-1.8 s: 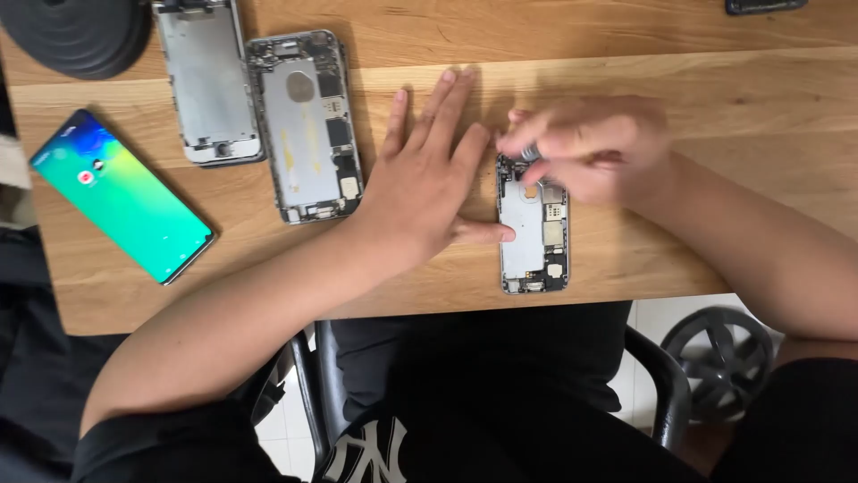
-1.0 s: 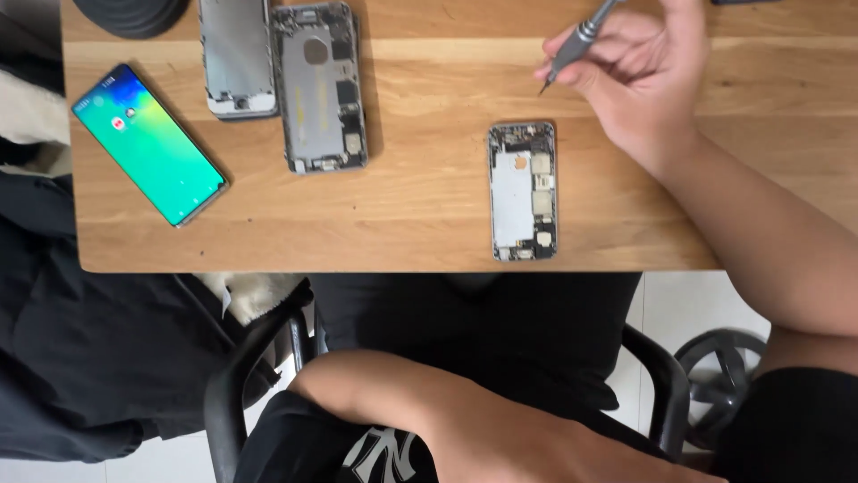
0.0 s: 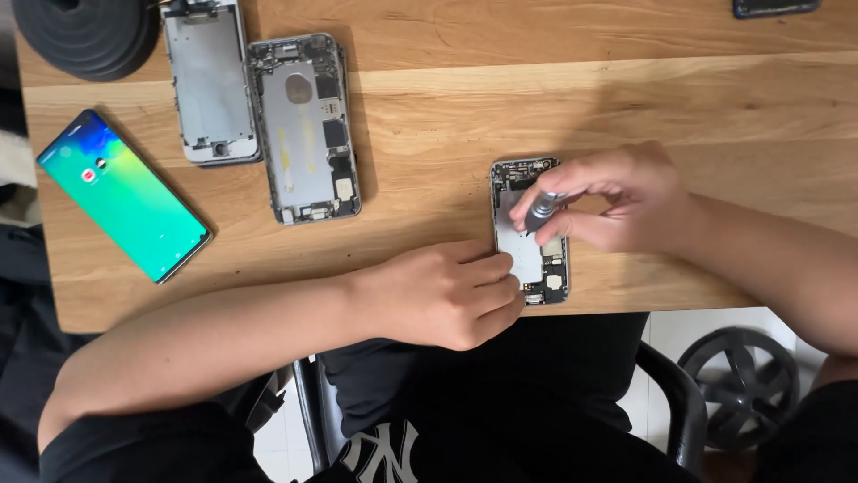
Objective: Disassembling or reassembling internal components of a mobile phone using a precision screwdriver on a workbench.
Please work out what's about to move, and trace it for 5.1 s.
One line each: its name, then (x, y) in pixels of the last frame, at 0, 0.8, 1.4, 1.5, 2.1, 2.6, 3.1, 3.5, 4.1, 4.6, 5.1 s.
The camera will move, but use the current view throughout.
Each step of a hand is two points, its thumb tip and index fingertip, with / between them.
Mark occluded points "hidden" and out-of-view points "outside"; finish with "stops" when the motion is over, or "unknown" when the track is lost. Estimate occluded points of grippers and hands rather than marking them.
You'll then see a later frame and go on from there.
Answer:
gray precision screwdriver: (543, 208) (576, 179) (577, 163) (576, 164) (576, 171) (572, 173) (579, 177) (577, 186) (576, 197) stops
left hand: (522, 301)/(511, 294) (501, 214)/(525, 206) (524, 226)/(526, 212) (523, 226)/(525, 212) (521, 223)/(523, 212) (524, 225)/(527, 214) (525, 241)/(530, 219) (527, 240)/(529, 221) (530, 243)/(526, 227) stops
right hand: (535, 234)/(546, 181) (561, 210)/(620, 141) (553, 200)/(625, 119) (558, 198)/(624, 120) (561, 195)/(623, 122) (557, 193)/(618, 135) (585, 199)/(626, 138) (584, 199)/(619, 143) (573, 207)/(608, 163) (581, 214)/(618, 164) (575, 212)/(616, 164)

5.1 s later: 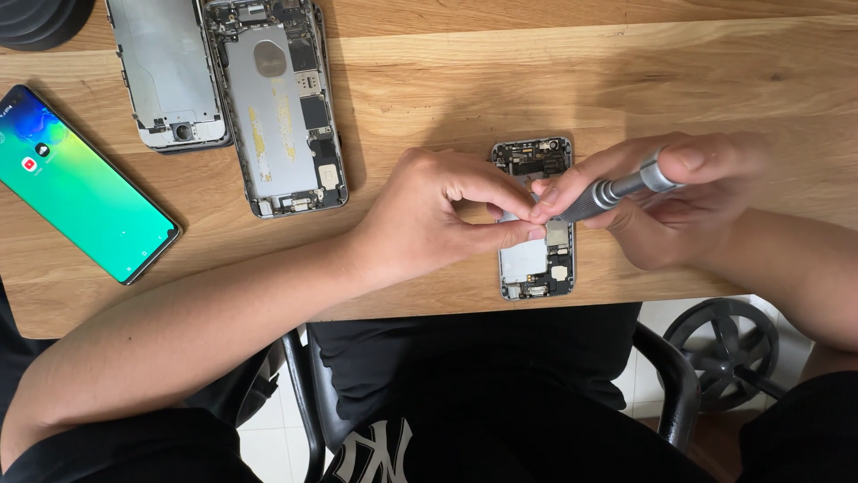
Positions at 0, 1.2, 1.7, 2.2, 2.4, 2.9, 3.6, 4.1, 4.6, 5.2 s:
gray precision screwdriver: (606, 193) (573, 109) (558, 131) (558, 127) (558, 130) (568, 146) (576, 149) (665, 310) (764, 290) (809, 215)
small open phone chassis with Apple-logo cutout: (535, 219) (529, 205) (527, 196) (528, 198) (528, 199) (529, 199) (528, 197) (525, 222) (645, 211) (819, 101)
left hand: (542, 235)/(542, 221) (522, 270)/(494, 129) (520, 269)/(491, 131) (522, 271)/(495, 129) (520, 267)/(495, 131) (520, 272)/(494, 129) (520, 270)/(492, 133) (517, 210)/(502, 134) (522, 272)/(531, 242) (513, 307)/(538, 305)
right hand: (595, 204)/(658, 154) (563, 133)/(607, 86) (589, 168)/(584, 122) (583, 155)/(589, 121) (569, 202)/(590, 117) (602, 166)/(577, 145) (557, 182)/(578, 148) (582, 308)/(559, 250) (721, 219)/(742, 310) outside/(833, 132)

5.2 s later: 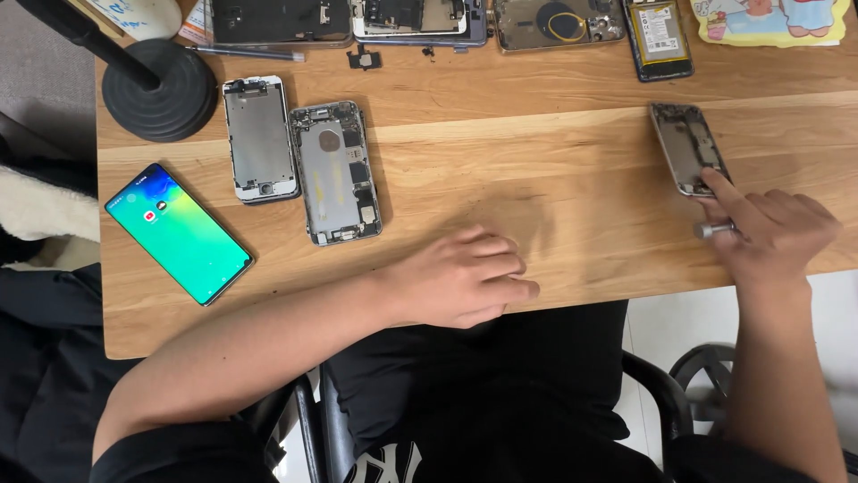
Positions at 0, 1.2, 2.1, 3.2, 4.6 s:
gray precision screwdriver: (715, 228) (396, 269) hidden (504, 111) (492, 154)
small open phone chassis with Apple-logo cutout: (689, 150) (670, 136) stops
large open phone chassis with yellow glue marks: (335, 172) (335, 174) (490, 207) (492, 203) (494, 214)
left hand: (511, 297)/(529, 292) (528, 335)/(539, 339) (549, 356)/(553, 359) (509, 273)/(532, 253) (503, 273)/(495, 281)
right hand: (739, 201)/(711, 171) (361, 246)/(354, 211) (517, 259)/(556, 269) (491, 131)/(503, 70) (485, 191)/(495, 142)

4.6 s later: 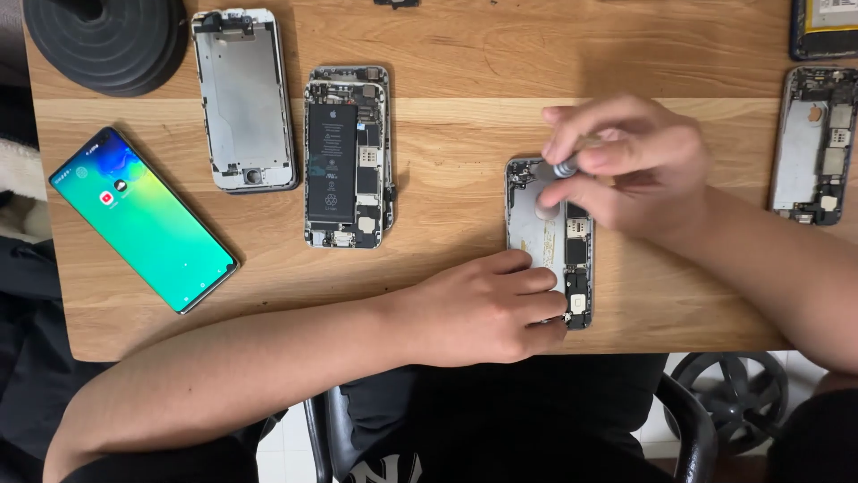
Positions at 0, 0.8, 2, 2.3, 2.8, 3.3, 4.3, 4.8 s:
gray precision screwdriver: (566, 166) (561, 160) (635, 166) (654, 151) (674, 149) (627, 161) (636, 157) (640, 153)
left hand: (549, 319)/(537, 327) (554, 322)/(550, 326) (560, 234)/(556, 207) (568, 235)/(560, 219) (539, 248)/(554, 238) (541, 314)/(554, 148) (543, 314)/(543, 149) (547, 314)/(544, 148)
right hand: (542, 209)/(578, 158) (555, 158)/(582, 151) (599, 213)/(708, 123) (615, 172)/(723, 97) (642, 170)/(723, 122) (614, 183)/(648, 148) (649, 160)/(664, 137) (624, 180)/(694, 133)

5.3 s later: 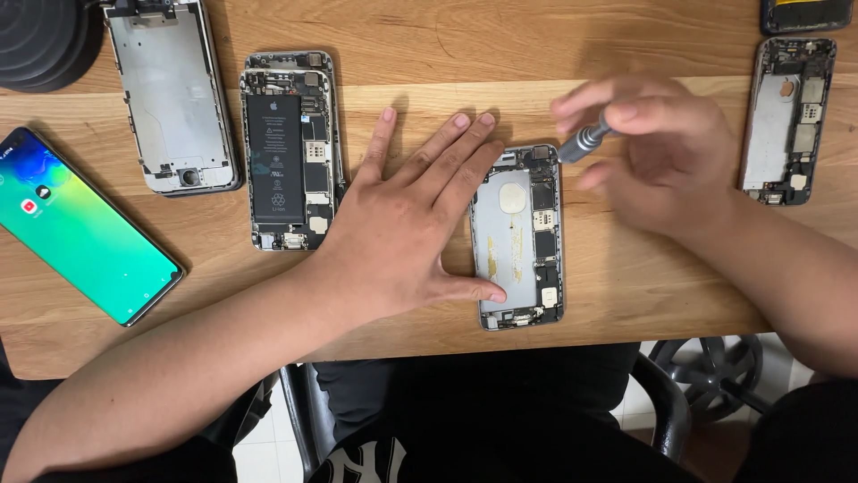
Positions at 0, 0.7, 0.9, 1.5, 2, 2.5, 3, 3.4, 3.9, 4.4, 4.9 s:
gray precision screwdriver: (589, 137) (583, 187) (615, 144) (640, 66) (556, 133) (556, 118) (550, 126) (551, 151) (546, 139) (552, 135) (572, 109)
left hand: (511, 308)/(502, 135) (520, 238)/(518, 224) (519, 237)/(519, 234) (448, 171)/(471, 172) (384, 162)/(446, 156) (483, 251)/(452, 149) (485, 251)/(461, 153) (486, 250)/(470, 145) (490, 260)/(464, 151) (487, 255)/(465, 148) (489, 256)/(468, 142)
right hand: (574, 183)/(617, 118) (553, 220)/(645, 154) (589, 153)/(695, 81) (618, 91)/outside (534, 166)/(570, 102) (545, 124)/(585, 90) (529, 147)/(577, 97) (527, 153)/(565, 161) (571, 146)/(564, 129) (568, 111)/(578, 119) (543, 133)/(615, 75)

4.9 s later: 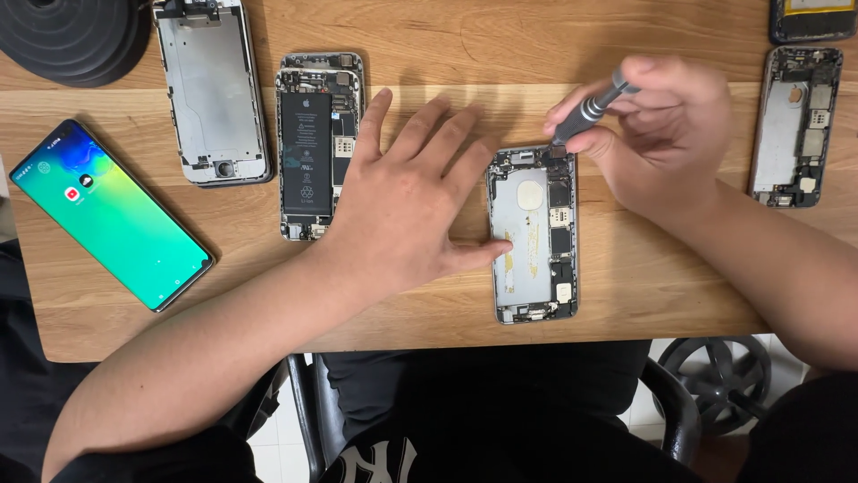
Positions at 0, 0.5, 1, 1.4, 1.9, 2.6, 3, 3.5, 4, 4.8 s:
gray precision screwdriver: (591, 110) (593, 152) (632, 71) (622, 66) (603, 95) (632, 178) (599, 220) (602, 240) (601, 224) (601, 219)
left hand: (507, 252)/(490, 142) (529, 216)/(524, 207) (543, 279)/(523, 257) (539, 349)/(503, 356) (539, 340)/(498, 348) (534, 319)/(498, 334) (527, 314)/(500, 321) (527, 313)/(502, 320) (520, 311)/(501, 321) (519, 312)/(492, 323)
right hand: (561, 134)/(635, 77) (585, 200)/(662, 106) (604, 107)/outside (593, 98)/outside (581, 139)/(656, 37) (611, 211)/(624, 186) (589, 243)/(615, 215) (588, 265)/(611, 263) (623, 254)/(625, 229) (597, 238)/(628, 219)

